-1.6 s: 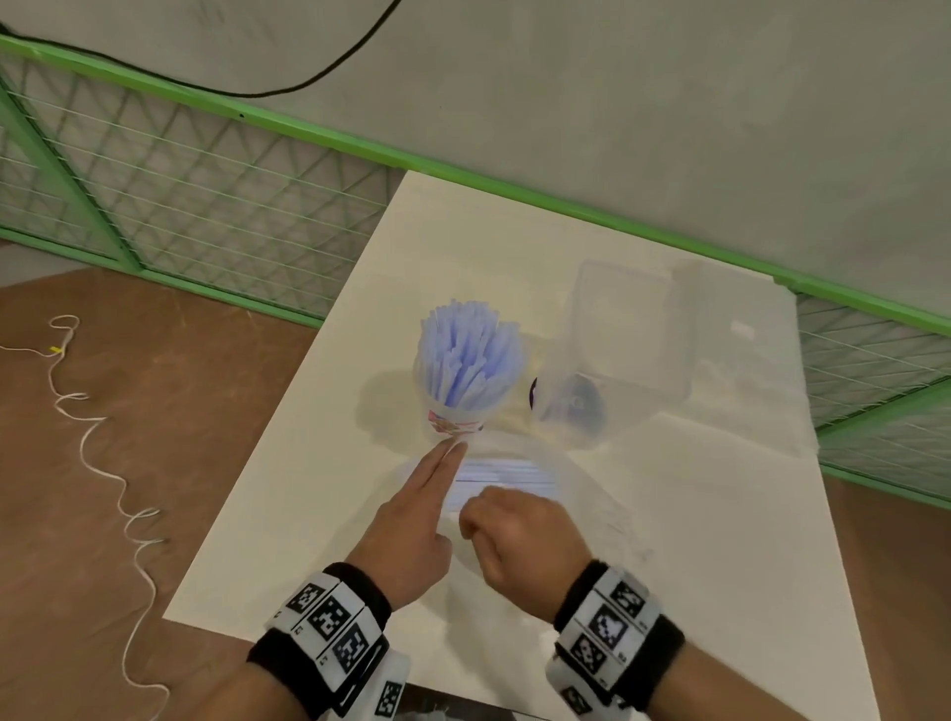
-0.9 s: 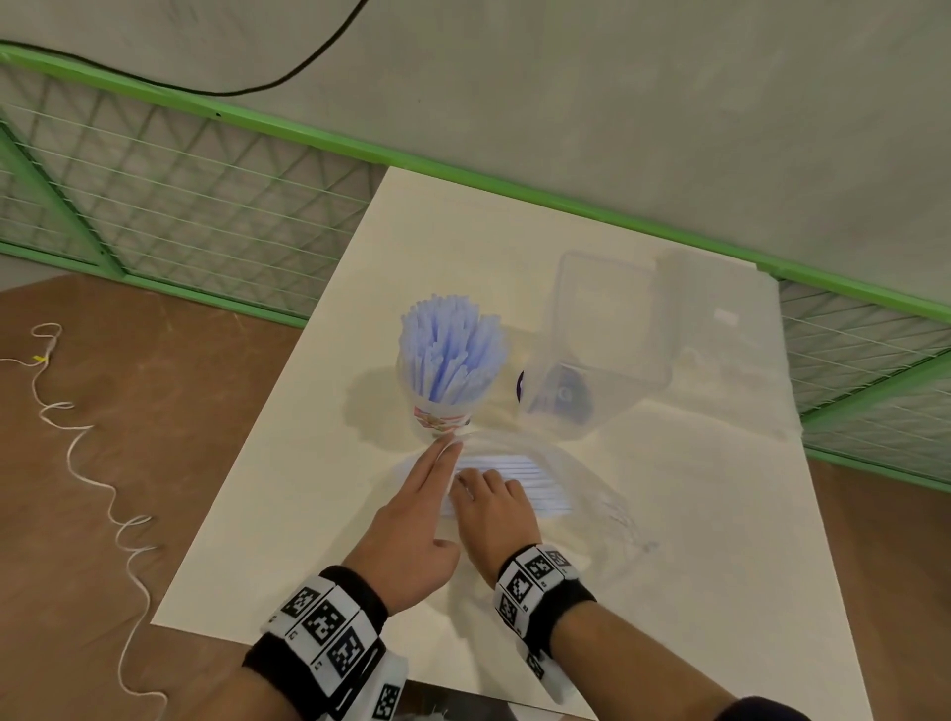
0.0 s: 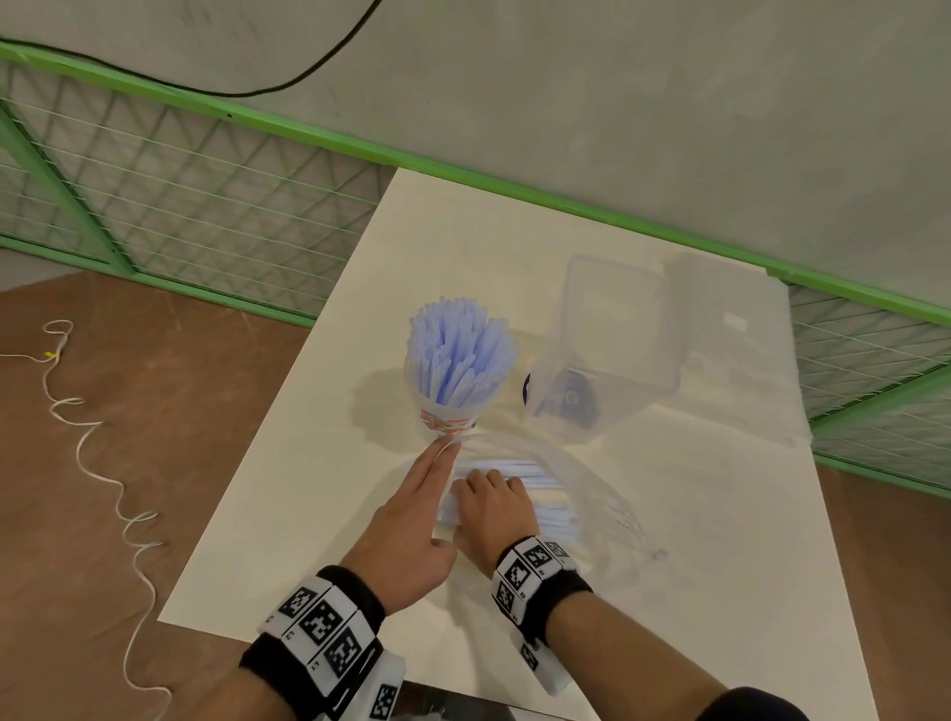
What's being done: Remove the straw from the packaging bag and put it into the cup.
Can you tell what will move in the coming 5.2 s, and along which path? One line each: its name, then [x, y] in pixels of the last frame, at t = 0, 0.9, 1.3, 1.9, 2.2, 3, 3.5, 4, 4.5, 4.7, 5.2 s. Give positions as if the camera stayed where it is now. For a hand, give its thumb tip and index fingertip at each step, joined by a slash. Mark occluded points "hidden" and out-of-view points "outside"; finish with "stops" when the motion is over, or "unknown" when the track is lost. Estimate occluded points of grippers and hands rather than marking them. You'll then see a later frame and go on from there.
bunch of blue wrapped straws: [517, 517] [500, 512] [550, 525] [557, 525] [544, 501] [480, 340] [460, 355] [459, 358] [459, 361] hidden hidden
left hand: [438, 540]/[462, 435] [425, 534]/[447, 433] [423, 534]/[447, 433] [423, 532]/[449, 433] [424, 534]/[449, 435] [424, 528]/[451, 431] [425, 522]/[452, 426] stops
right hand: [473, 545]/[469, 522] [472, 506]/[499, 520] [495, 497]/[501, 511] [511, 520]/[542, 546] [507, 496]/[518, 501] [447, 370]/[455, 320] [480, 357]/[476, 300] [475, 358]/[475, 321] [495, 364]/[485, 305] [450, 413]/[457, 344] [452, 412]/[448, 345]

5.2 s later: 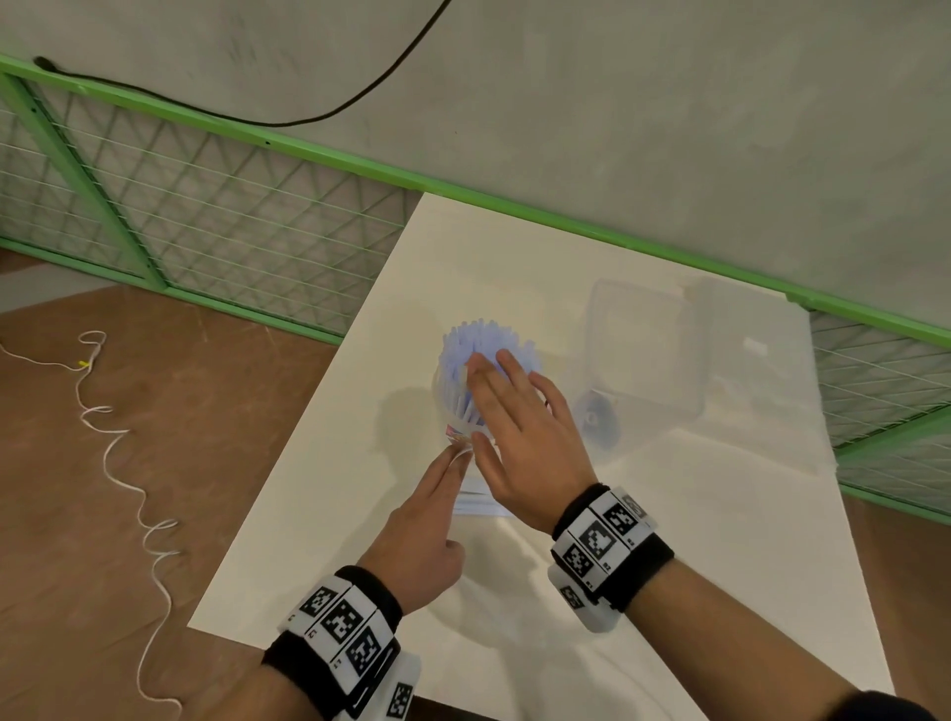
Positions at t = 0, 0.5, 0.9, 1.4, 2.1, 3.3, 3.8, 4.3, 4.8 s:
bunch of blue wrapped straws: [478, 500] [478, 500] [478, 500] [560, 512] [521, 523] [792, 507] [702, 535] [731, 485] [620, 316]
left hand: [445, 538]/[472, 442] [446, 545]/[480, 445] [459, 562]/[492, 457] [452, 562]/[489, 455] [446, 547]/[478, 445] [436, 543]/[496, 543] [474, 581]/[453, 583] [514, 518]/[526, 494] [498, 365]/[524, 344]
right hand: [481, 430]/[478, 365] [496, 451]/[474, 407] [494, 550]/[480, 502] [475, 519]/[474, 483] [505, 525]/[510, 504] [632, 454]/[635, 466] [569, 513]/[571, 521] [609, 480]/[616, 486] [536, 344]/[541, 341]

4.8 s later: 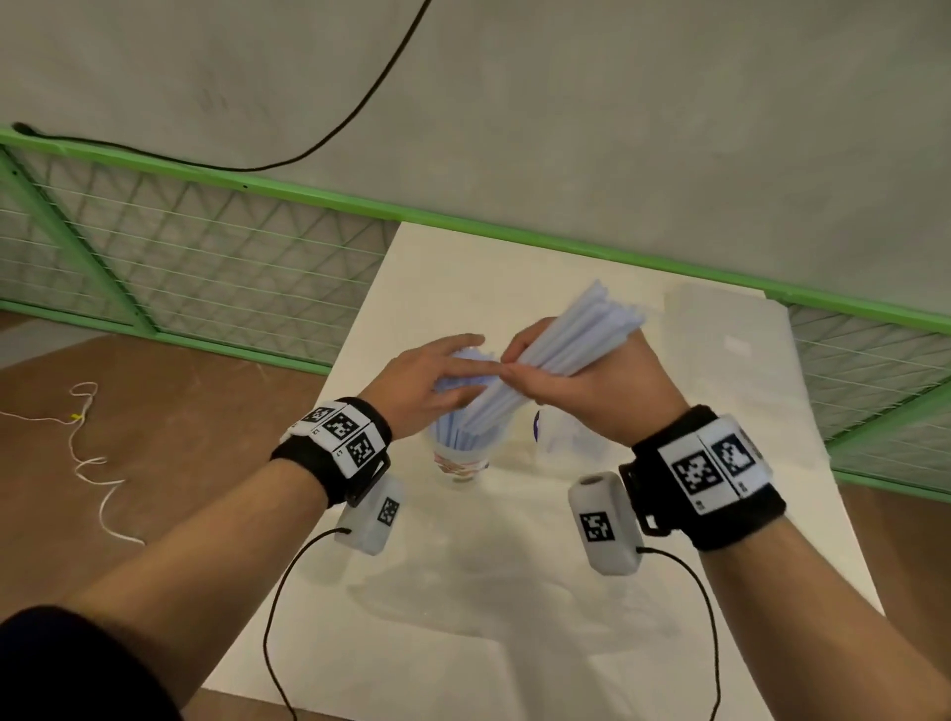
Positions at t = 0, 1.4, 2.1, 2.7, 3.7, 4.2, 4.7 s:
bunch of blue wrapped straws: [547, 357] [470, 396] [464, 395] hidden hidden hidden hidden
left hand: [478, 389]/[502, 367] [461, 387]/[477, 371] [460, 381]/[465, 360] [445, 411]/[451, 369] [463, 424]/[467, 422] [452, 376]/[452, 344] unknown
right hand: [506, 370]/[512, 366] [492, 407]/[484, 373] [501, 424]/[485, 381] [501, 432]/[499, 374] [479, 461]/[478, 401] [447, 371]/[459, 329] unknown

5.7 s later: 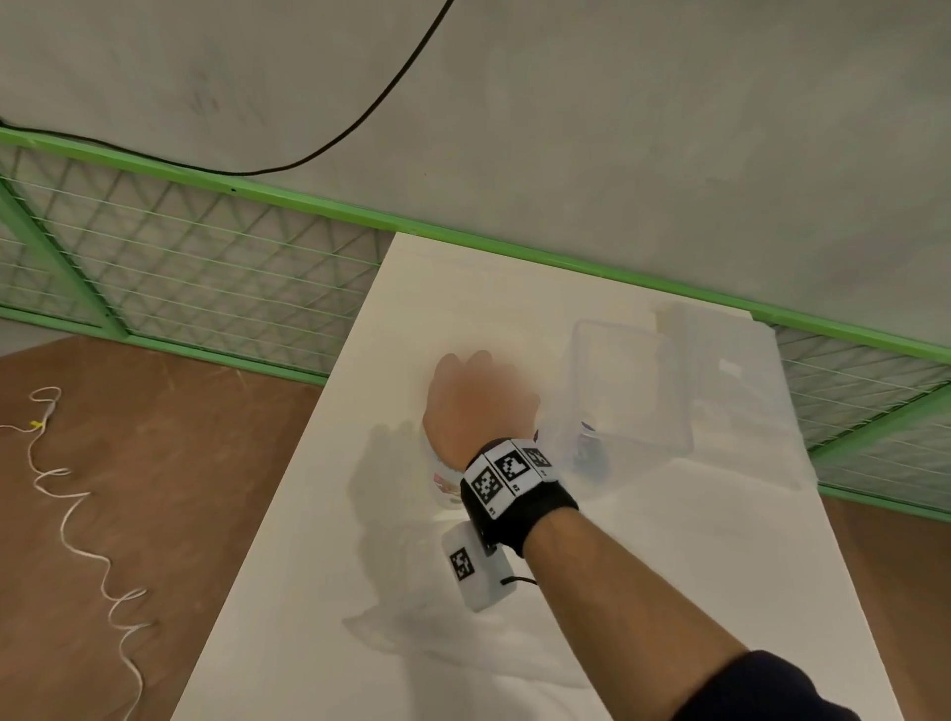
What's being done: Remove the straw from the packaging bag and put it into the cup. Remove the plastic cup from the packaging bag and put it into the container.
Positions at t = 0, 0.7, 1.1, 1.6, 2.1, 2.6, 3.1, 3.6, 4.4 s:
thin clear plastic bag: [478, 617] [478, 617] [551, 605] [621, 594] [675, 586] stops

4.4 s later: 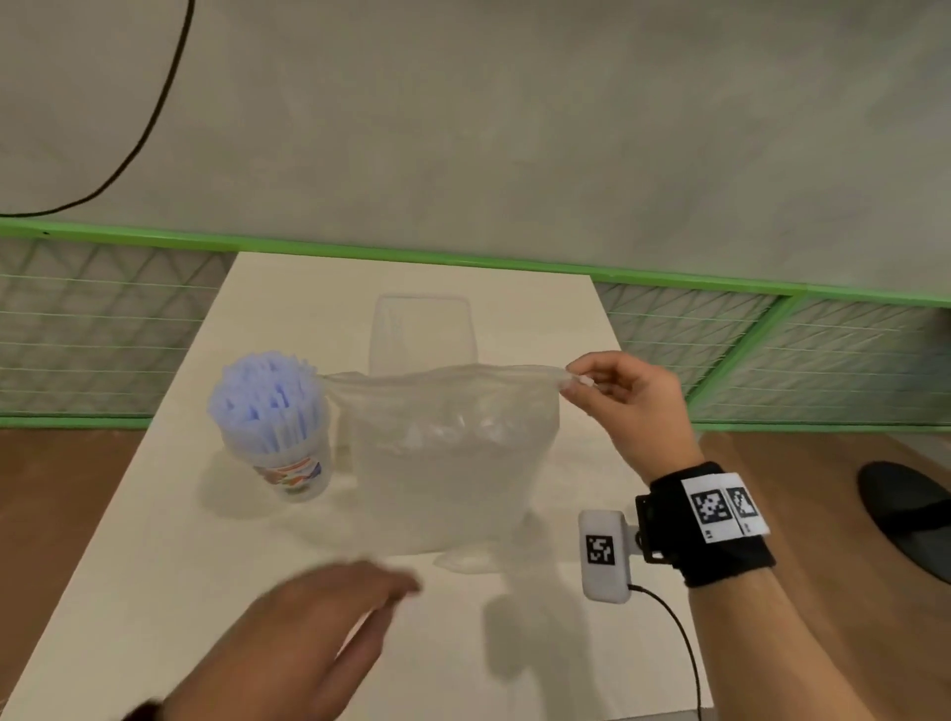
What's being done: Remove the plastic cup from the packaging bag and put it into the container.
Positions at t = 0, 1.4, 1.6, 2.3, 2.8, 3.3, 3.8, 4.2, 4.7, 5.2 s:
bag of clear wrapped straws: hidden [458, 431] [464, 429] [474, 437] [473, 461] [473, 491] [464, 467] [462, 468] [450, 460] [450, 469]

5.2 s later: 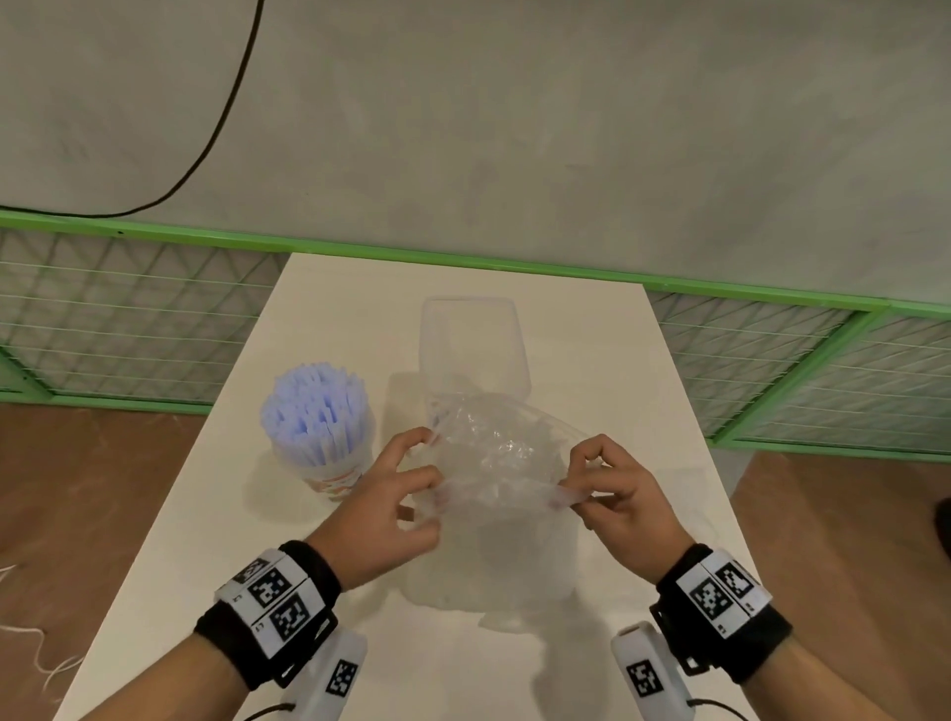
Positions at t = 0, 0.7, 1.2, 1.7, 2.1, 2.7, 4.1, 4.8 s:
bag of clear wrapped straws: [496, 498] [496, 495] [497, 505] [504, 524] [512, 533] [504, 537] [416, 498] [386, 502]
left hand: [448, 526]/[449, 520] [463, 557]/[461, 539] [457, 569]/[441, 499] [471, 592]/[468, 431] [478, 602]/[489, 435] [476, 607]/[465, 487] [415, 580]/[376, 490] [389, 585]/[364, 523]
right hand: [563, 497]/[552, 500] [537, 555]/[526, 551] [544, 568]/[559, 468] [547, 587]/[531, 435] [555, 608]/[524, 428] [537, 615]/[531, 496] [472, 545]/[478, 434] [435, 485]/[434, 432]

